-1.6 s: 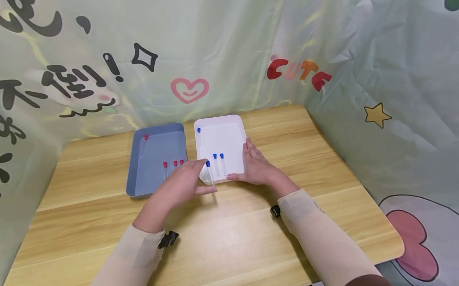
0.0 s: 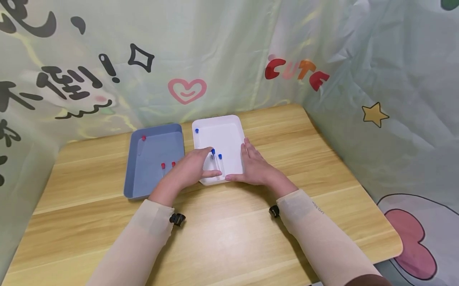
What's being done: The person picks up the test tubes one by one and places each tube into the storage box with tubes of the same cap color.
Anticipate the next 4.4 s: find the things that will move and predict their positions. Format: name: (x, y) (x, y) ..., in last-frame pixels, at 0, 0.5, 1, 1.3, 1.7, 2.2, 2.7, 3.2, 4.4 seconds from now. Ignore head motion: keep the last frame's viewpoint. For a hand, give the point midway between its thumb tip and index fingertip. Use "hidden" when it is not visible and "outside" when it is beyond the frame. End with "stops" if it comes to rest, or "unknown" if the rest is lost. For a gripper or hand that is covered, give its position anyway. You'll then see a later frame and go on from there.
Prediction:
clear test tube with blue cap: (215, 160) (219, 157) (225, 156) (228, 156) (229, 158) (229, 161) stops
left hand: (220, 161) (224, 159) (229, 159) (232, 158) stops

